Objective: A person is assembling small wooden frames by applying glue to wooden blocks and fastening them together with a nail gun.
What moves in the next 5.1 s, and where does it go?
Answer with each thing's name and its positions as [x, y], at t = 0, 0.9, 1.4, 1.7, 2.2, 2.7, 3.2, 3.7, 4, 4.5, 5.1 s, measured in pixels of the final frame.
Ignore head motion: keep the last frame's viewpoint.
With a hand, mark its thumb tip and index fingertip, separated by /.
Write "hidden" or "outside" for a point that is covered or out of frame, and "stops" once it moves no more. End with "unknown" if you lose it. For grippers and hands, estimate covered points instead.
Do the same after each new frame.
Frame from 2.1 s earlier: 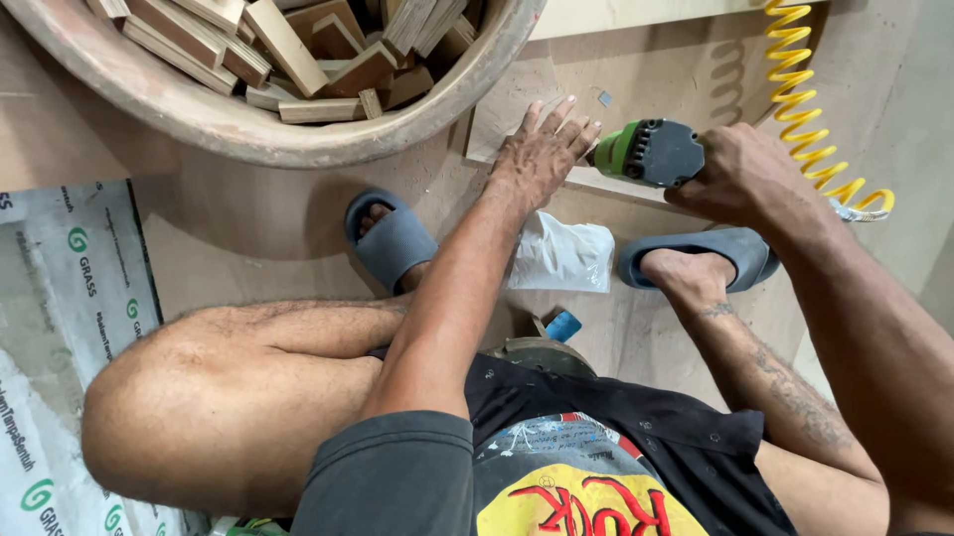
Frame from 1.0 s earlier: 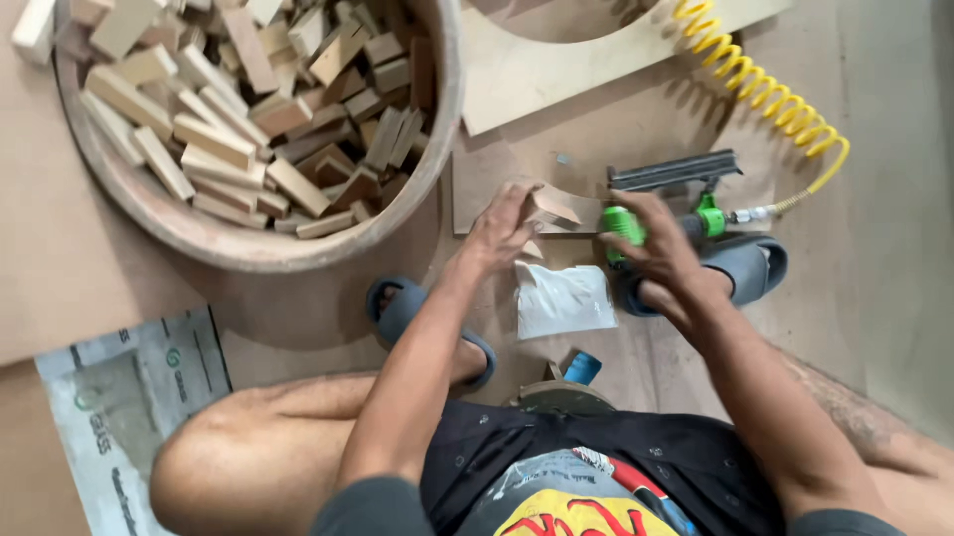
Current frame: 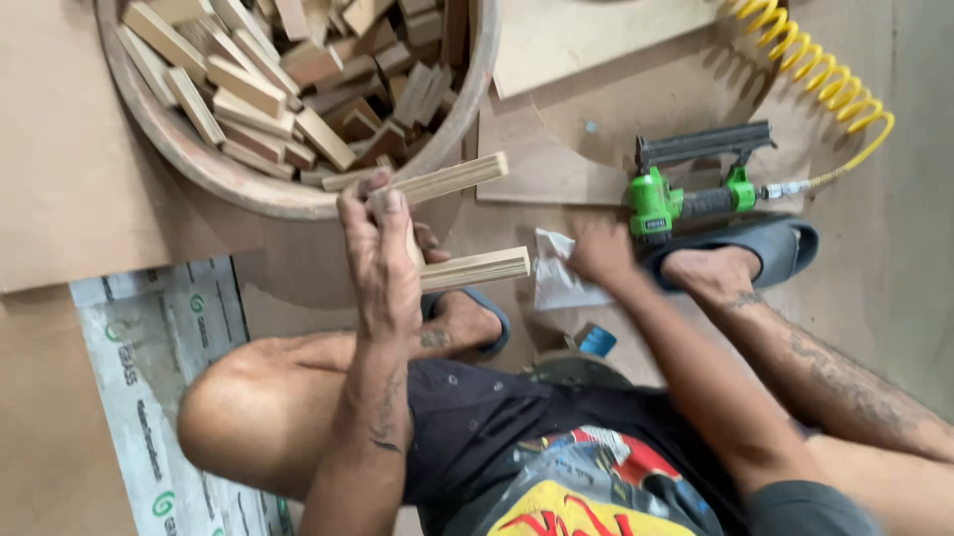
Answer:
white plastic glue bag: [566, 275] [599, 280] [601, 295] [601, 297] [607, 325] [595, 329] [591, 299] [549, 273] stops
small wooden frame: [444, 226] [485, 246] [500, 264] [499, 266] [483, 244] [482, 243] [478, 230] [505, 190] [546, 181] [603, 155] [589, 177]
left hand: [398, 197]/[393, 180] [447, 192]/[458, 185] [474, 202]/[487, 192] [473, 203]/[484, 194] [443, 187]/[460, 179] [441, 186]/[458, 178] [433, 179]/[454, 172] [454, 166]/[485, 168] [450, 129]/[452, 132] [306, 126]/[298, 103] [276, 125]/[262, 96]
right hand: [550, 252]/[571, 222] [571, 250]/[573, 220] [572, 262]/[574, 252] [574, 262]/[572, 254] [559, 311]/[558, 291] [547, 317]/[548, 306] [553, 282]/[566, 272] [520, 265]/[523, 211] [544, 240]/[541, 217] [591, 208]/[600, 191] [569, 214]/[581, 199]

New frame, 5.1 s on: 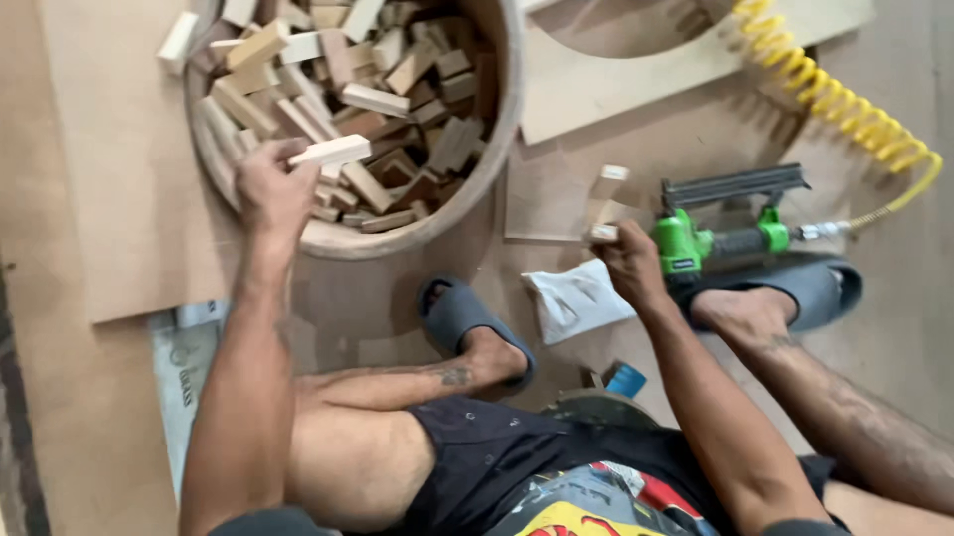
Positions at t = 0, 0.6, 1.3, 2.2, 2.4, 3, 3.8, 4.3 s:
small wooden frame: [605, 205] [572, 215] [565, 220] [582, 223] stops
pale wooden block: [331, 152] [506, 209] [511, 217] [565, 215] [578, 216] stops
left hand: [313, 169]/[302, 145] [502, 231]/[496, 202] [495, 210]/[514, 195] [571, 232]/[564, 200] [588, 229]/[584, 202] stops
right hand: [587, 241]/[599, 226] [559, 240]/[568, 233] [578, 209]/[580, 187] [572, 232]/[594, 201] [580, 236]/[598, 205] [585, 232]/[590, 203] [588, 233]/[590, 205] [595, 233]/[601, 201]

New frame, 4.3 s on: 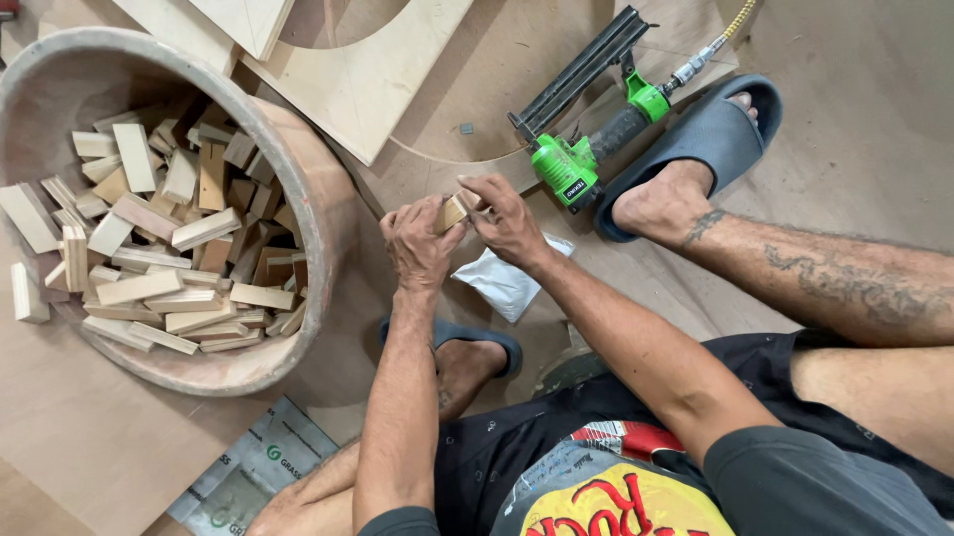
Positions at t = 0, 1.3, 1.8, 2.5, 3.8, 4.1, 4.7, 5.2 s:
green pneumatic nail gun: [595, 121] [524, 152] [470, 177] [466, 183] [587, 135] stops
small wooden frame: [459, 211] [457, 207] [464, 200] [463, 199] [431, 214] [421, 276] [426, 335] [426, 332]
pale wooden block: [450, 213] [453, 205] [462, 198] [461, 196] [396, 231] [398, 280] [386, 326] [386, 324]
left hand: [468, 219]/[447, 200] [474, 211]/[457, 200] [476, 203]/[462, 191] [472, 204]/[461, 192] [391, 207]/[404, 220] [371, 272]/[383, 237] [423, 344]/[398, 294] [425, 335]/[397, 284]
right hand: [476, 215]/[457, 185] [560, 182]/[574, 156] [506, 209]/[528, 180] [504, 212]/[525, 182] [469, 290]/[431, 239] [484, 282]/[451, 255] [466, 340]/[428, 318] [459, 343]/[414, 324]

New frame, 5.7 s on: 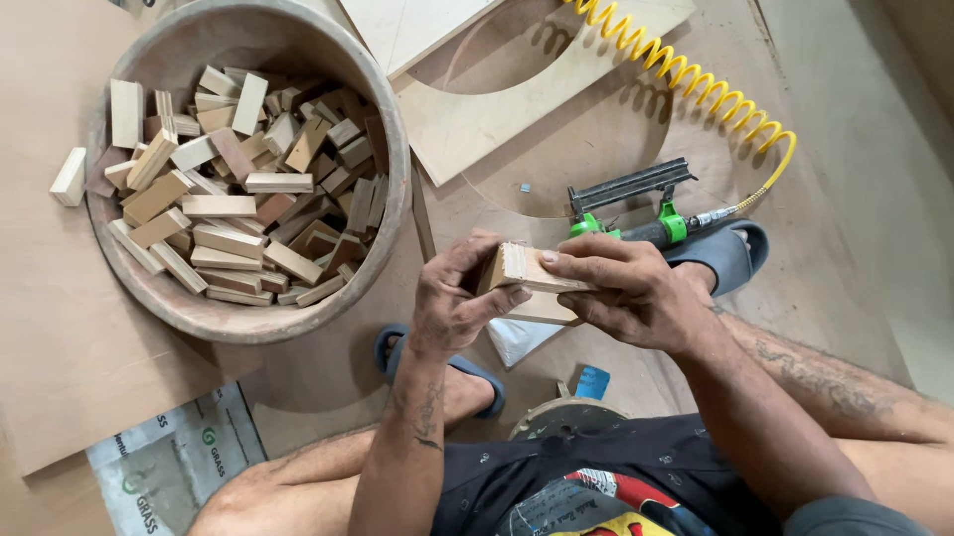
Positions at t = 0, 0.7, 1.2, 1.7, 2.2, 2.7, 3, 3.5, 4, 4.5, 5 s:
small wooden frame: [532, 281] [520, 272] [499, 238] [512, 240] [513, 239] [517, 237] [504, 239] [512, 243] [512, 239] stops
pale wooden block: [501, 266] [498, 265] [495, 234] [507, 239] [508, 237] [514, 233] [505, 237] [509, 239] stops
left hand: [525, 291]/[517, 248] [521, 283]/[508, 248] [509, 243]/[498, 221] [517, 246]/[508, 223] [516, 248]/[507, 224] [520, 255]/[505, 215] [515, 253]/[502, 218] [520, 246]/[507, 224] [514, 246]/[506, 225] stops
right hand: [560, 294]/[540, 267] [549, 282]/[537, 261] [509, 245]/[507, 223] [518, 252]/[518, 227] [519, 257]/[518, 232] [541, 253]/[528, 243] [619, 262]/[614, 212] [525, 263]/[517, 233] [516, 259]/[516, 228] [520, 261]/[519, 230] [533, 262]/[518, 225]

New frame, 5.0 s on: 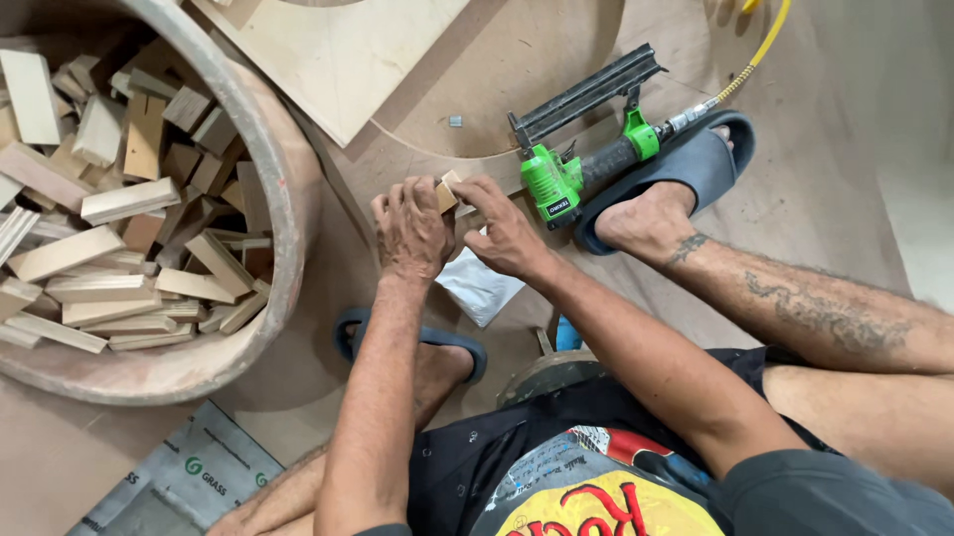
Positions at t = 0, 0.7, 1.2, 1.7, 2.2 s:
green pneumatic nail gun: [590, 147] [586, 149] [559, 173] [493, 166] [479, 176]
right hand: [474, 231]/[446, 190] [599, 191]/[573, 130] [595, 186]/[584, 164] [529, 188]/[545, 172] [516, 185]/[513, 163]

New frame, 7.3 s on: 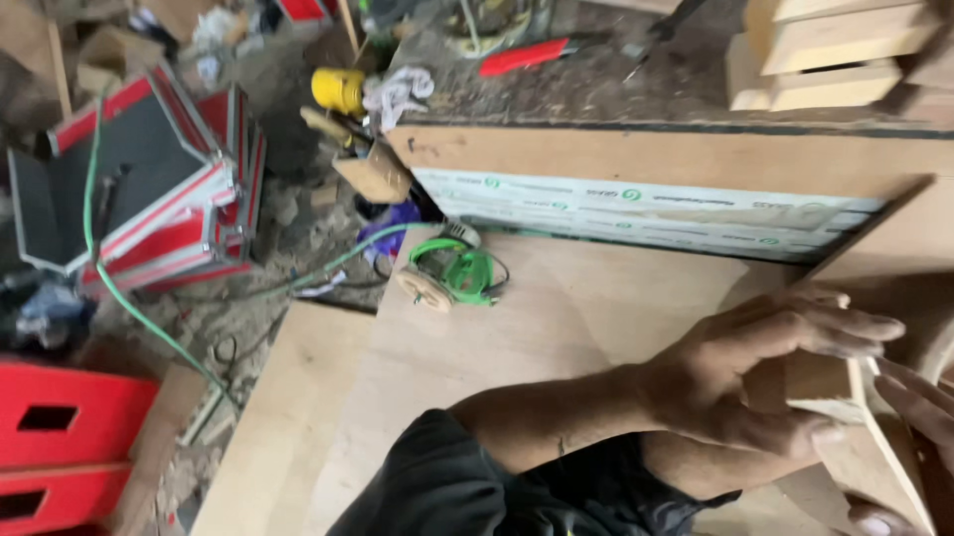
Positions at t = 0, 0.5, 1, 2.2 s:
small wooden frame: [862, 439] [819, 378] [713, 297] [826, 302]
left hand: [796, 446]/[845, 325] [793, 423]/[824, 316] [687, 261]/[733, 223] [842, 293]/[832, 292]

